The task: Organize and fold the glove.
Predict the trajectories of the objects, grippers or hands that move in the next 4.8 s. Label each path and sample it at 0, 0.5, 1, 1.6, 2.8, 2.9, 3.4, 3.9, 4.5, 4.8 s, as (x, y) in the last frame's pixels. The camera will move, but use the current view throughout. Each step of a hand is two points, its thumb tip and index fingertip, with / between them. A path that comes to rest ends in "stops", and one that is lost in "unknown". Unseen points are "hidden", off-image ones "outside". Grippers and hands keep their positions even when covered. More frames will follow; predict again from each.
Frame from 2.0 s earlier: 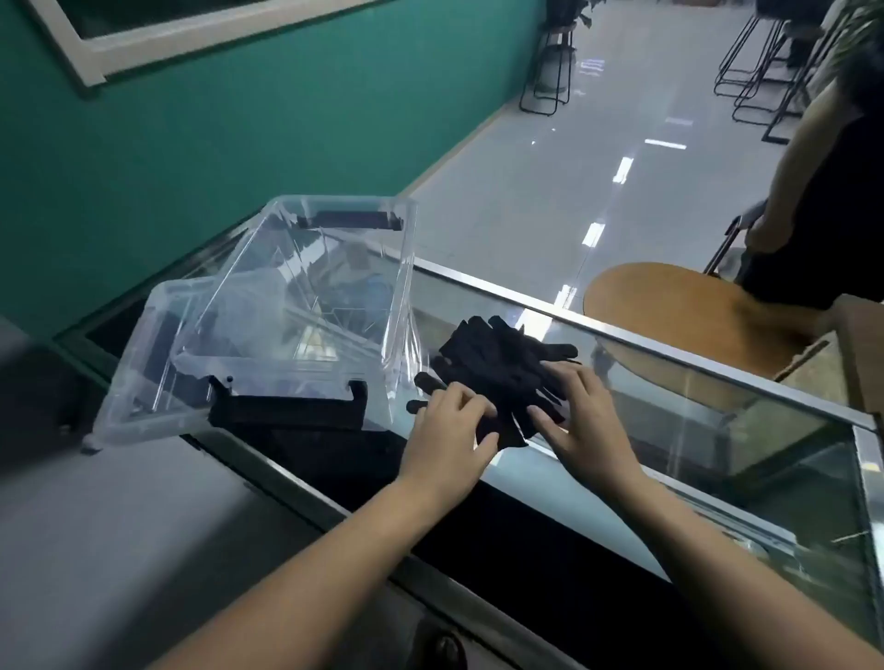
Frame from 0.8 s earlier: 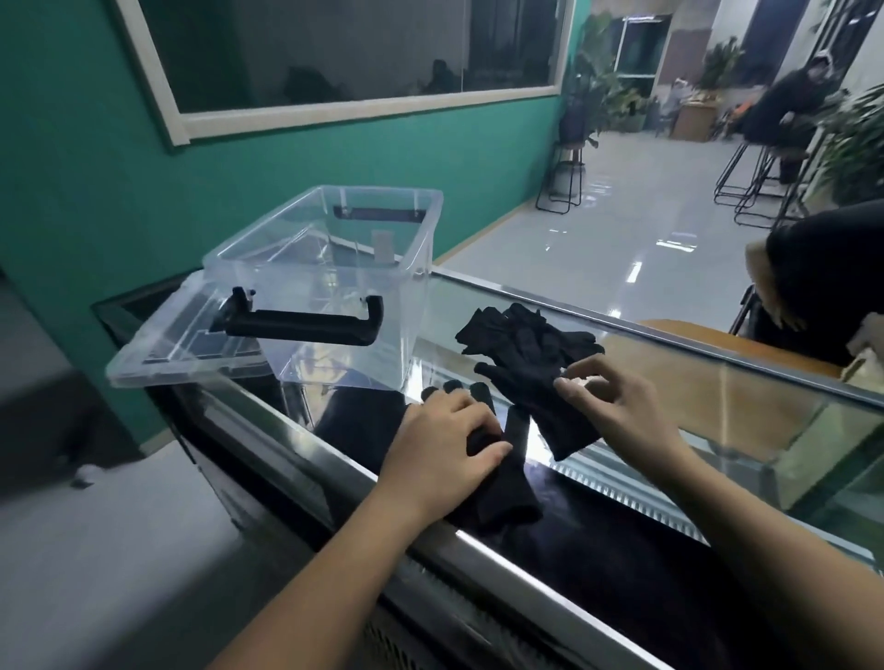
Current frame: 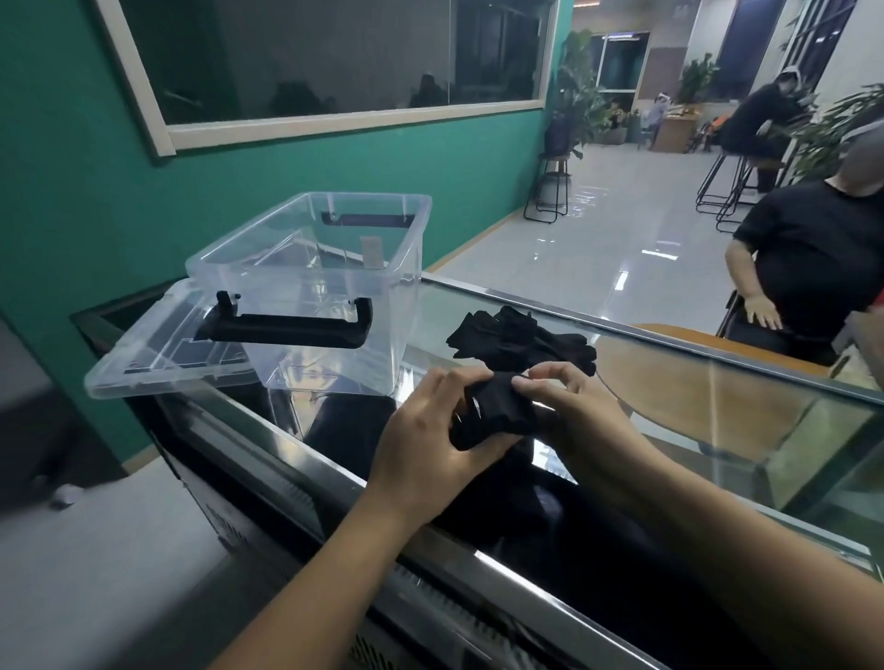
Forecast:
black knit glove: (495, 407) (482, 382) (492, 353) (502, 427) (481, 454) (482, 453) (484, 456) (480, 449) (468, 437) (469, 435)
left hand: (512, 433)/(489, 374) (476, 371)/(465, 374) (477, 347)/(440, 312) (489, 475)/(518, 436) (445, 439)/(436, 435) (447, 440)/(437, 431) (447, 440)/(450, 427) (534, 524)/(516, 496) (490, 510)/(484, 507) (493, 520)/(488, 480)
right hand: (518, 379)/(524, 375) (528, 371)/(525, 398) (522, 376)/(478, 411) (554, 343)/(485, 387) (521, 365)/(469, 401) (518, 368)/(468, 399) (509, 416)/(514, 377) (522, 411)/(526, 392) (519, 421)/(513, 416) (502, 423)/(494, 417)

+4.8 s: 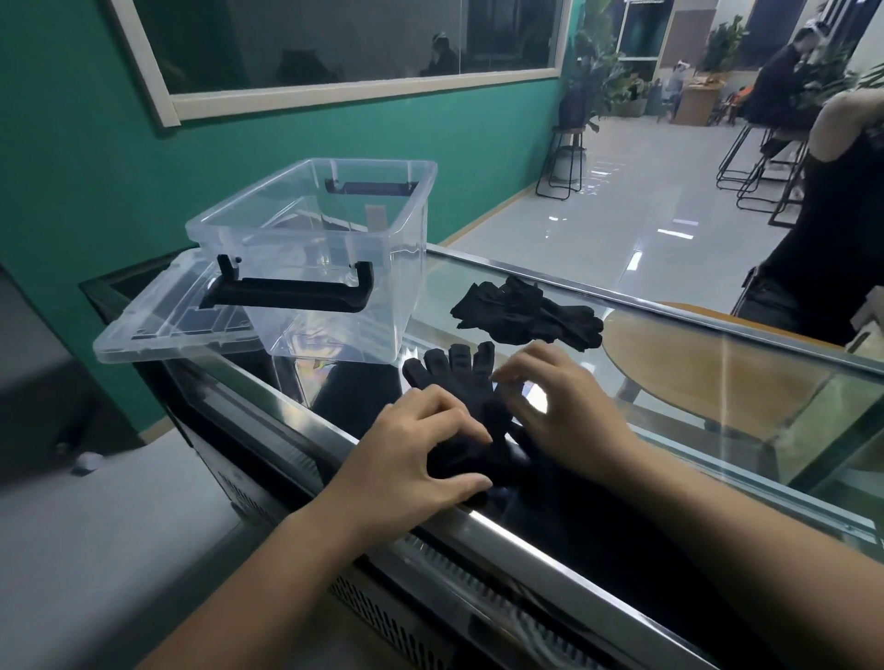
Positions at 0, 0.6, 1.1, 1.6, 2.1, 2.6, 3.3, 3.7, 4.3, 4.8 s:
left hand: (491, 482)/(487, 444) (483, 488)/(476, 465) (470, 425)/(463, 421) (458, 402)/(455, 406) (449, 400)/(434, 396) (456, 410)/(454, 404) (451, 394)/(451, 388) (445, 387)/(441, 390) (459, 412)/(454, 398) (449, 408)/(446, 387)
right hand: (503, 390)/(495, 384) (479, 397)/(472, 349) (479, 446)/(471, 417) (485, 400)/(488, 388) (482, 407)/(494, 387) (483, 406)/(478, 402) (481, 396)/(481, 387) (484, 395)/(492, 385) (486, 415)/(482, 397) (492, 409)/(486, 392)

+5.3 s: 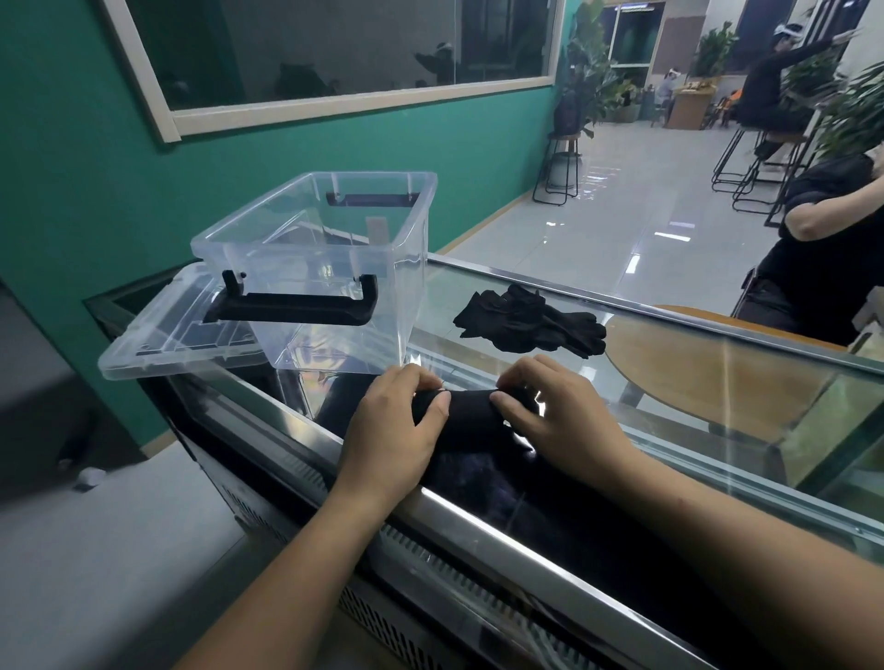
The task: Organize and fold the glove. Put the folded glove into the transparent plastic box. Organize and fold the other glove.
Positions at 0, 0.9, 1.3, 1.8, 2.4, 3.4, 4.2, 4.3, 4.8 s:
black knit glove: (471, 413) (474, 414) (475, 291) (348, 201) (334, 346) stops
black knit glove: hidden hidden hidden hidden hidden (510, 324) (503, 330) (497, 336) (495, 366)
left hand: (444, 392)/(441, 392) (454, 421)/(468, 386) (424, 290)/(444, 253) (304, 194)/(314, 167) (324, 200)/(328, 195) (483, 352)/(492, 328) (476, 346)/(472, 346) (476, 360)/(472, 356) (499, 382)/(471, 363)
right hand: (497, 398)/(505, 395) (493, 425)/(477, 401) (485, 297)/(473, 267) (345, 192)/(341, 177) (349, 191)/(364, 200) (569, 340)/(573, 319) (547, 354)/(546, 334) stops

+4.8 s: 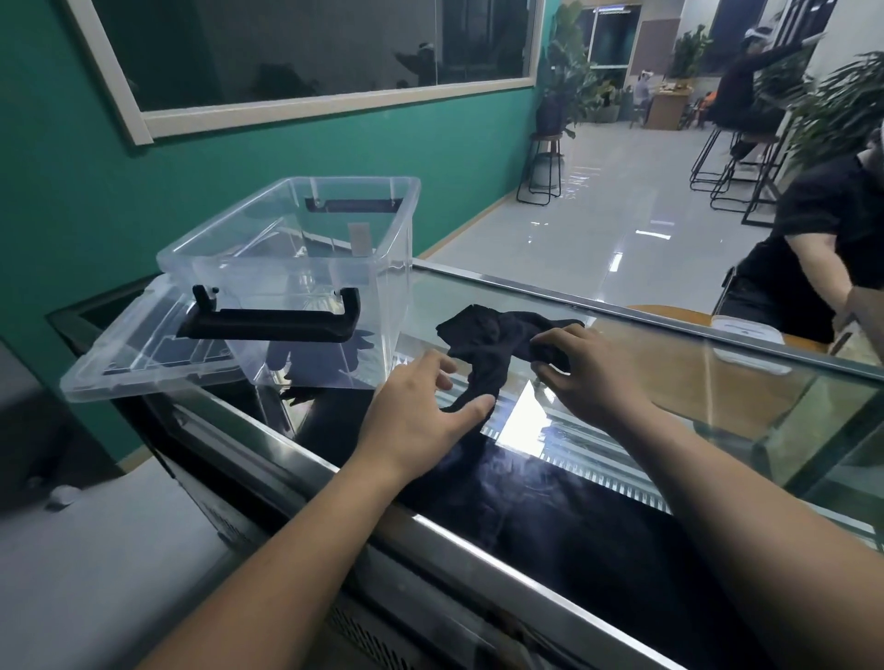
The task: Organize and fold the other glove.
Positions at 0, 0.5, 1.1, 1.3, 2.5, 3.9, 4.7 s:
black knit glove: (483, 380) (487, 377) (493, 434) (499, 451) stops
black knit glove: (477, 327) (477, 327) (477, 327) (477, 327) (488, 332) (508, 359) (501, 411)
left hand: (488, 396)/(459, 376) (463, 410)/(452, 398) (485, 423)/(488, 420) (499, 433)/(491, 415) (460, 324)/(447, 309) (499, 369)/(504, 359) (496, 473)/(505, 467)
right hand: (538, 362)/(535, 343) (542, 363)/(535, 339) (506, 383)/(513, 365) (498, 397)/(503, 357) (528, 360)/(523, 355) (545, 294)/(465, 350) (547, 310)/(498, 348)

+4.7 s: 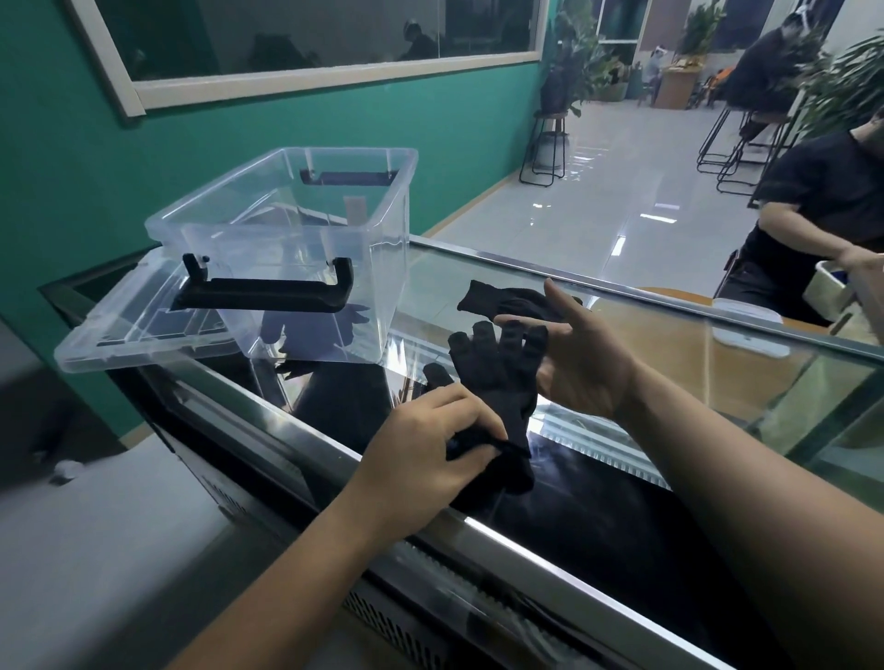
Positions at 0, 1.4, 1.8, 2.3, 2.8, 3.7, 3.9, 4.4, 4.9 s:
black knit glove: (495, 384) (490, 400) (487, 395) (490, 402) (479, 403) (488, 406) (492, 403) (493, 401) (488, 407)
left hand: (488, 445)/(498, 438) (506, 443)/(508, 396) (500, 430)/(502, 398) (508, 473)/(499, 444) (497, 442)/(493, 430) (470, 408)/(468, 404) (471, 414)/(481, 411) (483, 423)/(485, 405) (468, 387)/(465, 387)
right hand: (544, 284)/(494, 323) (518, 315)/(511, 297) (521, 350)/(506, 335) (520, 430)/(503, 423) (506, 460)/(496, 431) (509, 402)/(509, 403) (518, 405)/(505, 404) (515, 435)/(498, 409) (509, 399)/(507, 387)

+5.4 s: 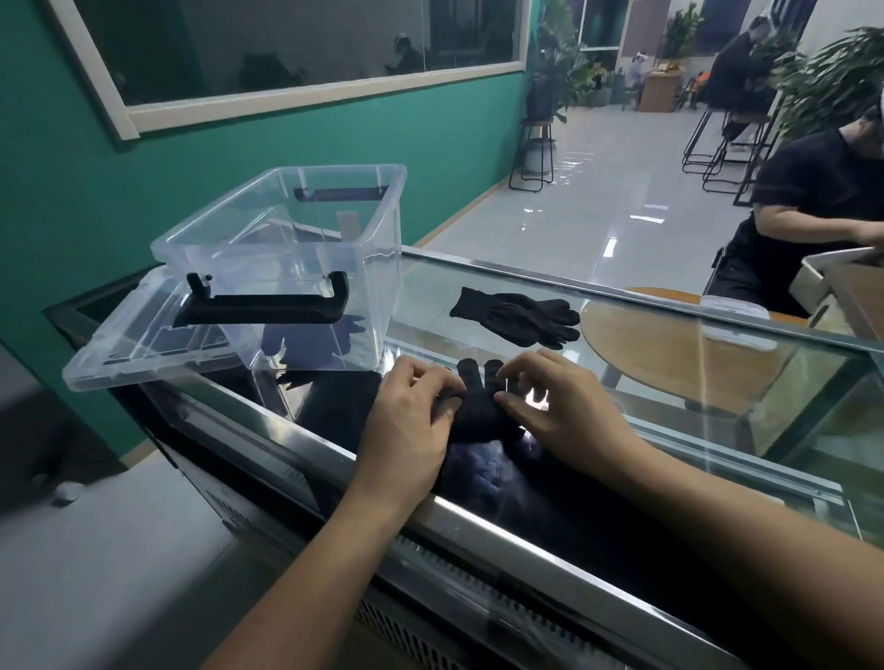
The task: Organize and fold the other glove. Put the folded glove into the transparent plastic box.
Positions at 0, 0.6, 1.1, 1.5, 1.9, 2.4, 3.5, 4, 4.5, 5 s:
black knit glove: (479, 410) (480, 409) (478, 409) (482, 407) (480, 403) (495, 394) (311, 203) (307, 339) stops
left hand: (452, 400)/(461, 391) (468, 420)/(473, 392) (458, 393)/(458, 391) (468, 409)/(468, 390) (460, 419)/(468, 380) (460, 398)/(479, 365) (280, 200)/(293, 181) (295, 182)/(295, 182) (427, 202)/(440, 195) (458, 322)/(463, 309)
right hand: (502, 400)/(504, 390) (506, 425)/(497, 402) (500, 391)/(511, 383) (512, 392)/(504, 390) (504, 419)/(490, 391) (501, 407)/(482, 380) (323, 198)/(304, 186) (333, 187)/(323, 180) (479, 232)/(468, 230) (528, 342)/(525, 328)

